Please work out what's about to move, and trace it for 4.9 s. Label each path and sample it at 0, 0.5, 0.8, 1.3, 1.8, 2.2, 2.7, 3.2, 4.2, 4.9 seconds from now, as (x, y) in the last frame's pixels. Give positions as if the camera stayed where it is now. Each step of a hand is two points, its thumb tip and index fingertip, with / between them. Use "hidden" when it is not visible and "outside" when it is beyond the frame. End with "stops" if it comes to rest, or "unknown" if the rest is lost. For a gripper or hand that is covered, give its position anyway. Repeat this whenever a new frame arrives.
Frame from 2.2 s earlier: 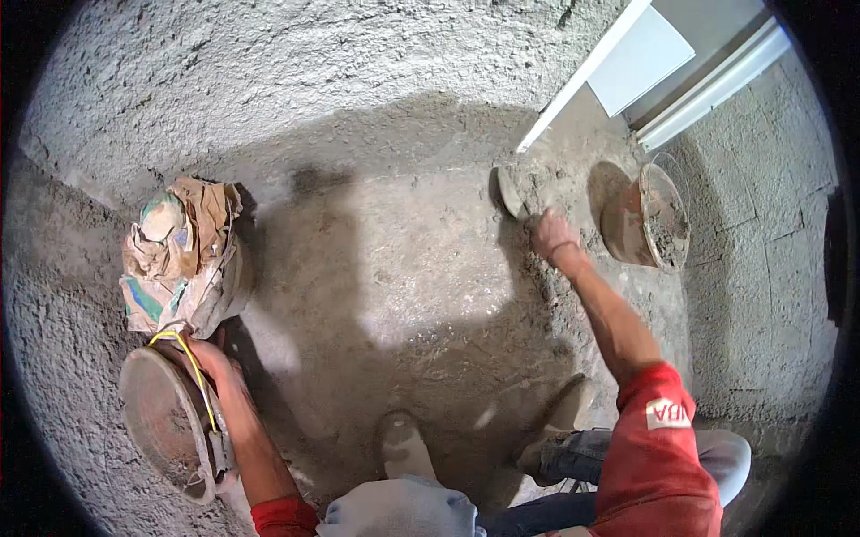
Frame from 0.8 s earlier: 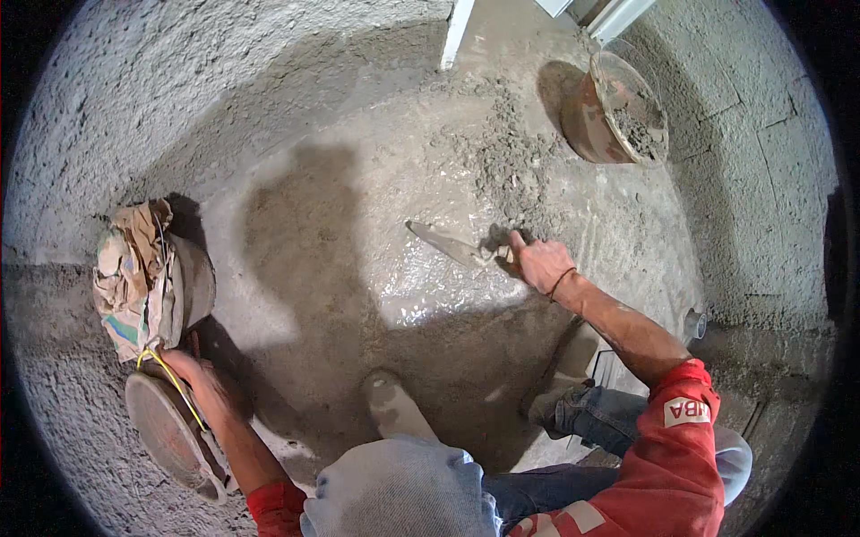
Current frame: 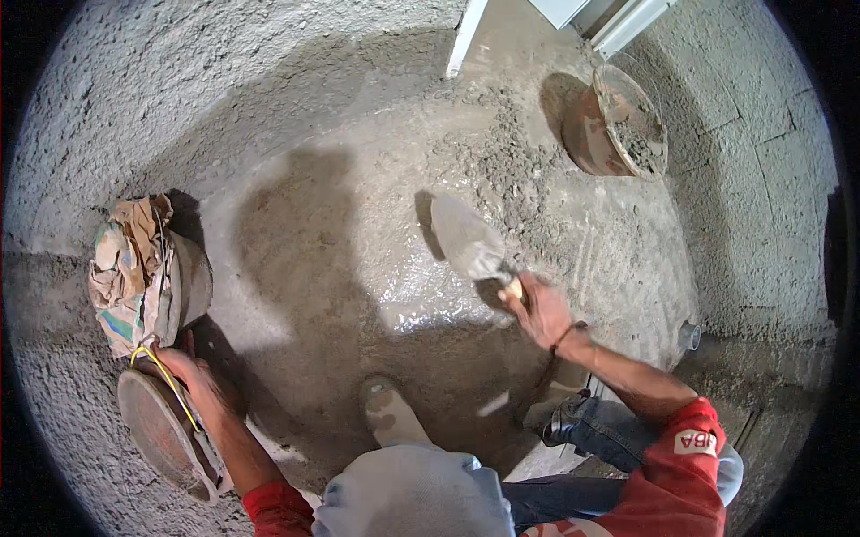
pointed masonry trowel with wooden handle: (474, 247) (480, 232) (467, 274) (398, 282) (486, 229) (493, 269) (495, 262) (479, 263) (511, 204) (520, 211)
right hand: (510, 294)/(522, 287) (483, 285)/(492, 288) (466, 312)/(485, 308) (462, 293)/(466, 281) (545, 260)/(540, 246) (555, 257)/(548, 249) (557, 263)/(548, 250) (533, 270)/(535, 258) (561, 217)/(559, 204) (565, 242)/(571, 229)

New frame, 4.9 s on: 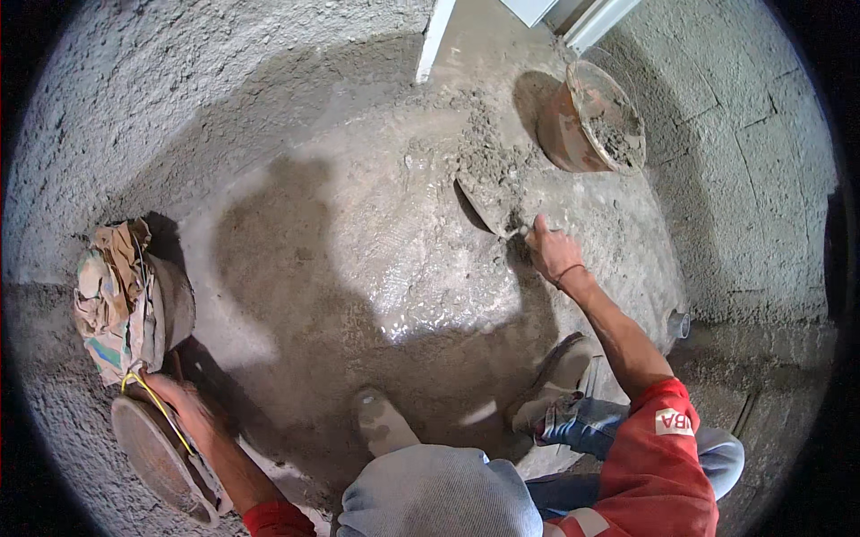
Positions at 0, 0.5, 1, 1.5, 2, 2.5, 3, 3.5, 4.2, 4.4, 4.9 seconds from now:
pointed masonry trowel with wooden handle: (490, 213) (462, 228) (448, 216) (440, 257) (474, 231) (417, 253) (445, 213) (485, 225) (600, 333) (541, 294) (526, 224)
left hand: (139, 369)/(142, 356) (134, 366)/(137, 355) (135, 370)/(139, 358) (137, 367)/(138, 354) (137, 366)/(140, 355) (132, 370)/(135, 357) (134, 373)/(135, 361) (142, 364)/(141, 352) (156, 329)/(157, 322) (135, 321)/(139, 314) (144, 356)/(153, 356)
right hand: (538, 242)/(544, 228) (495, 264)/(506, 252) (498, 261)/(504, 247) (506, 264)/(506, 253) (517, 246)/(518, 234) (493, 260)/(494, 245) (511, 235)/(512, 226) (544, 261)/(548, 231) (591, 358)/(581, 363) (518, 318)/(511, 323) (527, 279)/(539, 266)

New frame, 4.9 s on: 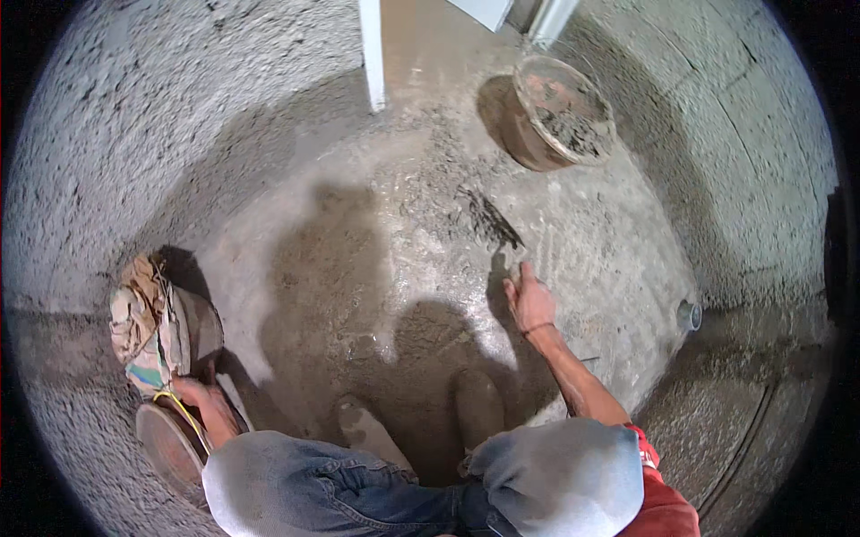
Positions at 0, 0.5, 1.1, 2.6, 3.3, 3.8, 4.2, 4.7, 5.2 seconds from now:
pointed masonry trowel with wooden handle: (503, 230) (499, 321) (506, 273) (446, 236) (414, 234) (410, 224) (389, 238) (413, 260) (406, 214)
right hand: (508, 284)/(521, 271) (540, 346)/(539, 332) (540, 313)/(543, 293) (483, 259)/(497, 246) (459, 250)/(471, 243) (459, 238)/(471, 228) (450, 255)/(460, 241) (463, 256)/(472, 248) (454, 232)/(459, 223)

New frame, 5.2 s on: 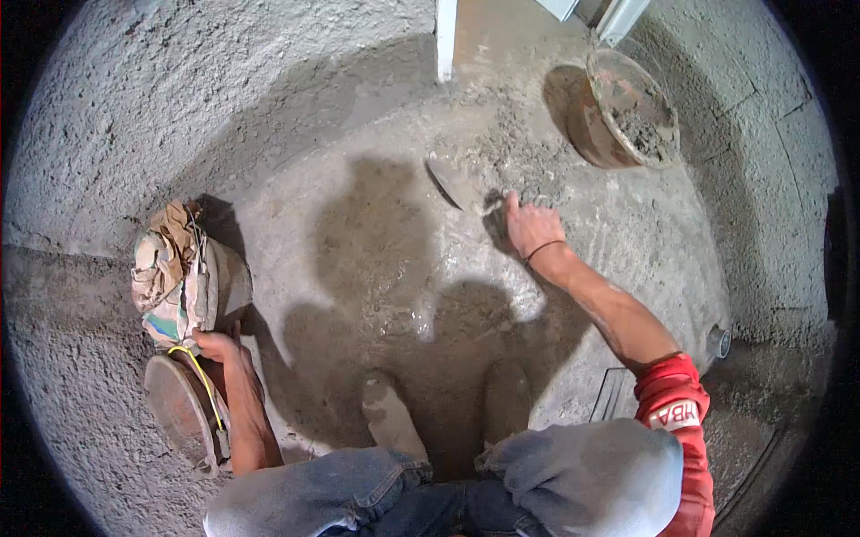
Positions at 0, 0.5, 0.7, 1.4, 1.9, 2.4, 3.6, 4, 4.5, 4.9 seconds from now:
pointed masonry trowel with wooden handle: (461, 191) (398, 236) (450, 182) (521, 162) (496, 166) (398, 182) (431, 120) (498, 68) (458, 97) (476, 68)
right hand: (509, 216)/(515, 208) (468, 231)/(475, 217) (492, 203)/(495, 195) (542, 201)/(556, 196) (527, 189)/(534, 180) (441, 197)/(450, 181) (452, 151)/(454, 160) (483, 117)/(488, 121) (460, 124)/(470, 133) (466, 118)/(476, 128)

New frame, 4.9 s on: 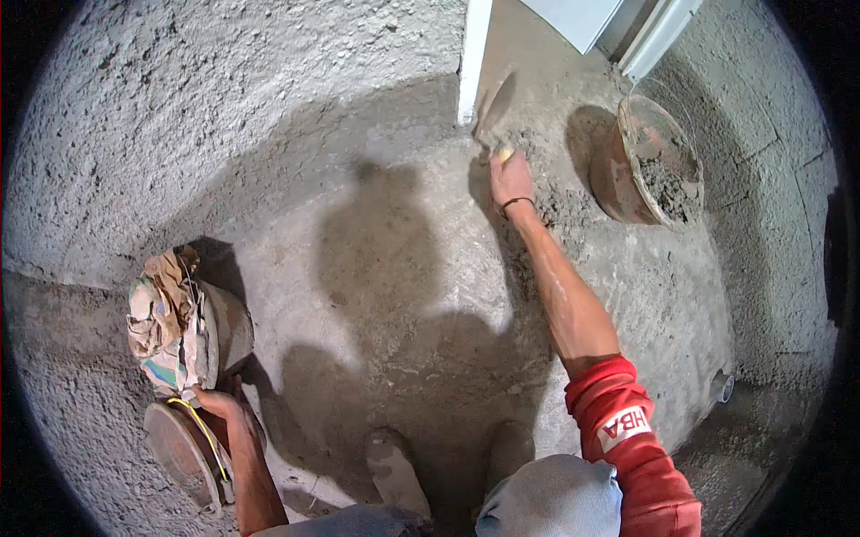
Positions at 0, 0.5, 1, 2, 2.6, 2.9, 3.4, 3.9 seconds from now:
pointed masonry trowel with wooden handle: (496, 110) (523, 105) (573, 146) (598, 230) (521, 239) (588, 212) (728, 166) (677, 288)
left hand: (189, 384)/(197, 373) (199, 380)/(209, 375) (203, 377)/(215, 373) (191, 365)/(194, 353) (255, 357)/(255, 344) (297, 351)/(298, 337) (289, 354)/(284, 341) (290, 209)/(299, 189)
right hand: (483, 165)/(493, 175) (530, 173)/(549, 168) (588, 177)/(597, 185) (604, 288)/(609, 270) (544, 275)/(549, 278) (609, 268)/(601, 261) (718, 239)/(729, 228) (664, 314)/(665, 315)

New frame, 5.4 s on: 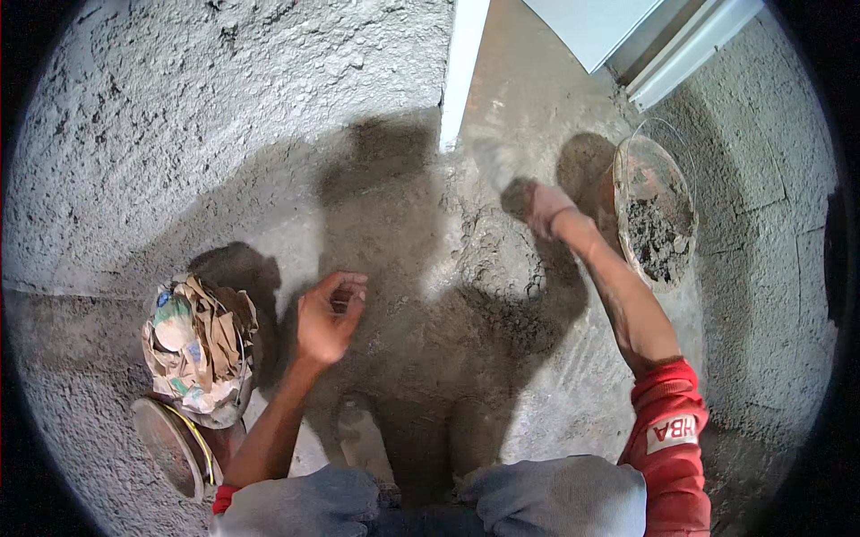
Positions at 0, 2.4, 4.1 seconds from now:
pointed masonry trowel with wooden handle: (500, 172) (466, 148) (484, 137)
right hand: (530, 215)/(536, 209) (449, 192)/(468, 195) (473, 182)/(485, 194)

